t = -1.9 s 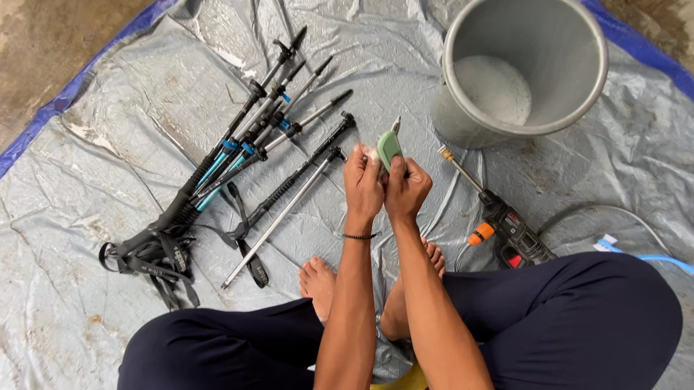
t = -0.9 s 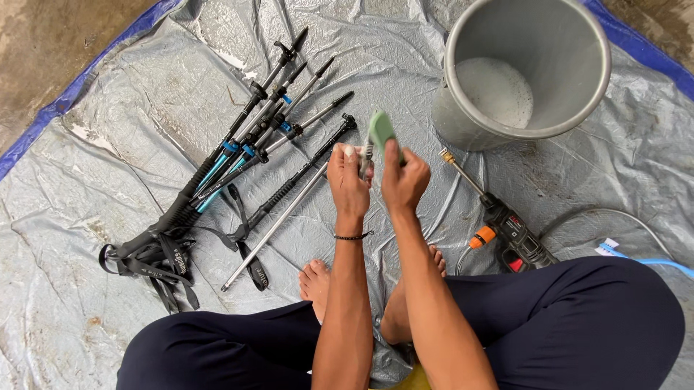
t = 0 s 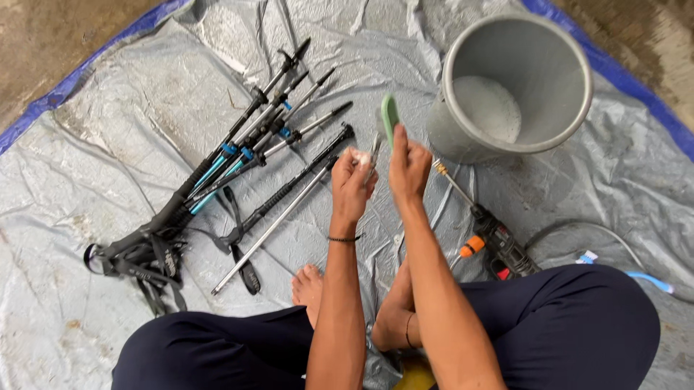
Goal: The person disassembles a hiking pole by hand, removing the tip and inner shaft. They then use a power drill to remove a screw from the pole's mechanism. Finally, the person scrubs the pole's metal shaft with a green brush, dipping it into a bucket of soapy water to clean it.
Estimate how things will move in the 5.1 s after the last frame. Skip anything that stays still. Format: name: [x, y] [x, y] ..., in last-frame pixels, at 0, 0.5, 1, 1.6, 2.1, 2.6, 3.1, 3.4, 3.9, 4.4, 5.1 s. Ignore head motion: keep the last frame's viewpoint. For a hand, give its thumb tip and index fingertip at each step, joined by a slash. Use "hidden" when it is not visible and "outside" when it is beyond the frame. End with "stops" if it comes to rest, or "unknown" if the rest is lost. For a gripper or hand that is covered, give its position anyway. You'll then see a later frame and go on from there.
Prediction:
green scrub brush: [390, 121] [395, 131] [385, 158] [386, 157] [392, 157] [392, 152] [387, 166] [393, 153] [376, 173] [418, 156] [389, 123]
metal pole shaft with tip: [372, 157] [374, 152] [373, 162] [373, 166] [375, 158] [369, 166] [368, 173] [371, 170] [349, 186] [382, 166] [370, 157]
left hand: [369, 155]/[366, 160] [369, 147]/[378, 159] [356, 150]/[372, 148] [366, 151]/[368, 166] [373, 152]/[371, 158] [362, 151]/[369, 160] [350, 150]/[368, 150] [361, 154]/[374, 152] [314, 119]/[336, 94] [325, 129]/[340, 97] [367, 132]/[355, 106]
right hand: [398, 128]/[394, 167] [401, 135]/[380, 171] [391, 161]/[375, 189] [392, 165]/[381, 191] [403, 164]/[394, 184] [396, 161]/[394, 184] [390, 168]/[386, 189] [399, 162]/[388, 187] [339, 185]/[348, 187] [383, 163]/[386, 170] [394, 150]/[377, 155]

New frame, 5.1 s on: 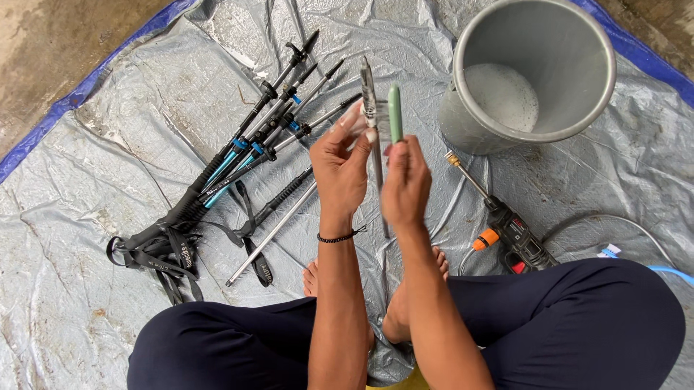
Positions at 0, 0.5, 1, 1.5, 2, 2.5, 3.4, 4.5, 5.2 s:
green scrub brush: [396, 119] [408, 135] [392, 176] [388, 158] [383, 141] [380, 153] [355, 151] [368, 125] [358, 147]
metal pole shaft with tip: [376, 155] [353, 134] [355, 138] [360, 139] [361, 138] [359, 134] [329, 131] [349, 112] [347, 125]
left hand: [373, 130]/[360, 102] [346, 122]/[332, 94] [343, 118]/[343, 110] [360, 117]/[346, 121] [358, 122]/[354, 124] [353, 123]/[352, 99] [301, 95]/[294, 74] [337, 93]/[350, 78] [322, 92]/[343, 125]
right hand: [401, 147]/[384, 152] [427, 143]/[372, 168] [384, 186]/[380, 190] [382, 172]/[375, 179] [375, 161]/[358, 180] [372, 171]/[349, 182] [349, 168]/[338, 192] [369, 146]/[354, 157] [357, 168]/[349, 185]

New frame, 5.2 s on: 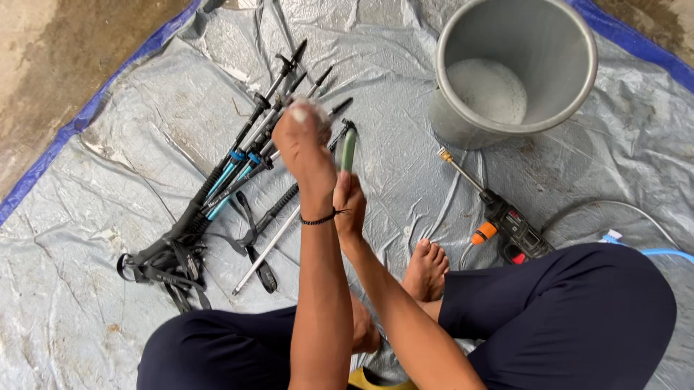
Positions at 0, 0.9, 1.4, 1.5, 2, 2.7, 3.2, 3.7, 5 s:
green scrub brush: [347, 154] [337, 151] [364, 175] [354, 169] [366, 185] [384, 207] [419, 139] [407, 128] [383, 123]
metal pole shaft with tip: [325, 135] [314, 148] [312, 152] [318, 155] [310, 144] [227, 154] [311, 173] [331, 174] [356, 145]
left hand: [298, 108]/[323, 136] [249, 137]/[282, 134] [262, 135]/[259, 110] [269, 132]/[283, 118] [269, 134]/[301, 132] [311, 151]/[322, 160] [321, 160]/[324, 193] [363, 126]/[370, 160] [360, 137]/[365, 172]
right hand: [347, 174]/[341, 191] [336, 179]/[322, 191] [359, 188]/[345, 205] [346, 180]/[333, 206] [363, 192]/[347, 213] [371, 201]/[367, 220] [387, 146]/[378, 151] [434, 134]/[402, 137] [400, 114]/[394, 142]

